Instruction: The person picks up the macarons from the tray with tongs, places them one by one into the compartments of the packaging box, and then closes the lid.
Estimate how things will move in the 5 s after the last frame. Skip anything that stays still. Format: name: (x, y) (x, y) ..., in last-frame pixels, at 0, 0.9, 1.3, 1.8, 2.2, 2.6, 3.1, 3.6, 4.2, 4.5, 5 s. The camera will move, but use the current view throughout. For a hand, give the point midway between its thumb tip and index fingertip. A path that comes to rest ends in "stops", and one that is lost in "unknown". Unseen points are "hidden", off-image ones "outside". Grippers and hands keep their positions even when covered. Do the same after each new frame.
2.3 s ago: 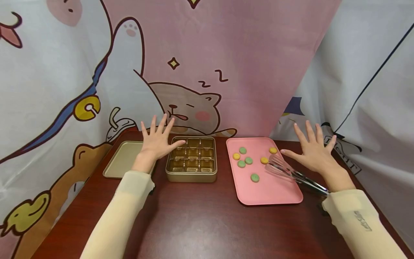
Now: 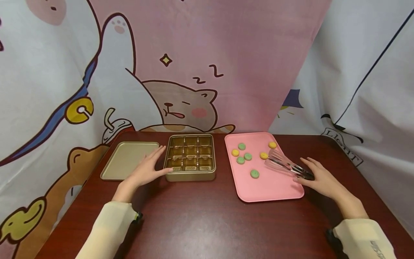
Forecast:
metal tongs: (292, 168) (292, 168) (292, 167) (291, 167) (290, 164) (288, 166) (286, 173) (284, 179) stops
right hand: (303, 169) (306, 174) (307, 174) (305, 173) (304, 172) (302, 174) (302, 181) (301, 186) stops

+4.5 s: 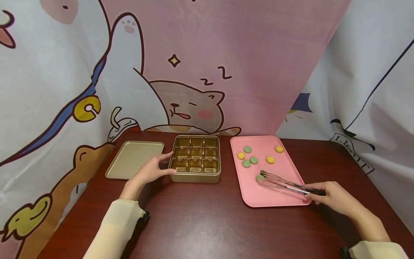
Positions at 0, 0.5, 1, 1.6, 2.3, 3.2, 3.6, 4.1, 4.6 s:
metal tongs: (292, 186) (292, 186) (292, 184) (290, 181) (284, 178) (269, 168) (259, 167) (245, 167) (238, 169)
green macaron: (260, 178) (262, 178) (265, 175) (262, 171) (258, 166) hidden hidden hidden hidden
right hand: (309, 194) (310, 193) (311, 190) (308, 188) (302, 185) (285, 178) (275, 178) (261, 177) (254, 179)

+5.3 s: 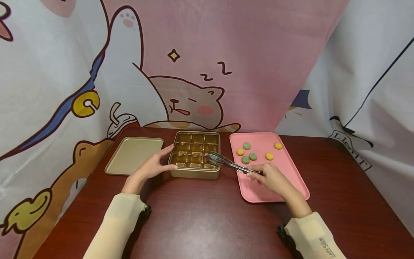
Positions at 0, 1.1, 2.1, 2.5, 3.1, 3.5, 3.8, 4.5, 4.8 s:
metal tongs: (235, 166) (238, 165) (288, 163) (292, 171) (290, 172) (289, 170) (289, 170) (288, 167) (285, 164)
right hand: (252, 176) (255, 176) (301, 175) (308, 181) (306, 182) (305, 182) (306, 181) (305, 178) (302, 176)

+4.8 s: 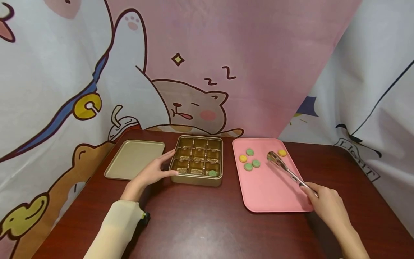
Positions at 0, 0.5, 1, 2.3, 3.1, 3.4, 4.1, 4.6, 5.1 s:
metal tongs: (290, 172) (282, 170) (264, 166) (238, 166) (247, 165) (256, 166) (278, 171) (281, 176) (279, 178)
yellow macaron: (272, 157) (262, 154) (243, 151) (219, 154) (214, 161) stops
right hand: (308, 185) (298, 185) (278, 178) (253, 175) (260, 175) (270, 176) (292, 182) (294, 186) (293, 188)

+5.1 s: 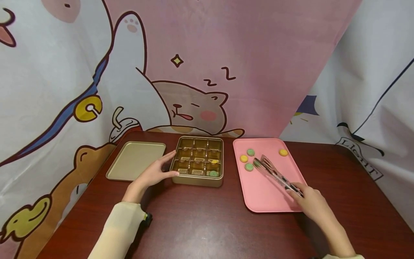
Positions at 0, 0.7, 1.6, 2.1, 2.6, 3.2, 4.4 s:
metal tongs: (280, 178) (282, 178) (276, 169) (265, 163) (250, 157) (237, 154) (241, 150)
green macaron: (257, 164) (262, 162) (257, 155) (247, 148) (232, 144) (220, 141) (213, 150)
right hand: (294, 188) (298, 188) (292, 181) (280, 174) (263, 165) (250, 161) (255, 159)

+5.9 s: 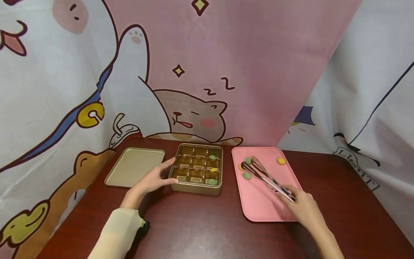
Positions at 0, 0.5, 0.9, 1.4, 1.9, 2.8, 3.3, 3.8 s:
metal tongs: (270, 180) (271, 188) (270, 189) (272, 188) (271, 186) (270, 180) (264, 175) (256, 169)
green macaron: (247, 175) (247, 175) (248, 175) (251, 174) (251, 171) (250, 164) (244, 159) (236, 154)
right hand: (283, 191) (285, 197) (285, 199) (286, 199) (285, 195) (285, 191) (279, 185) (269, 178)

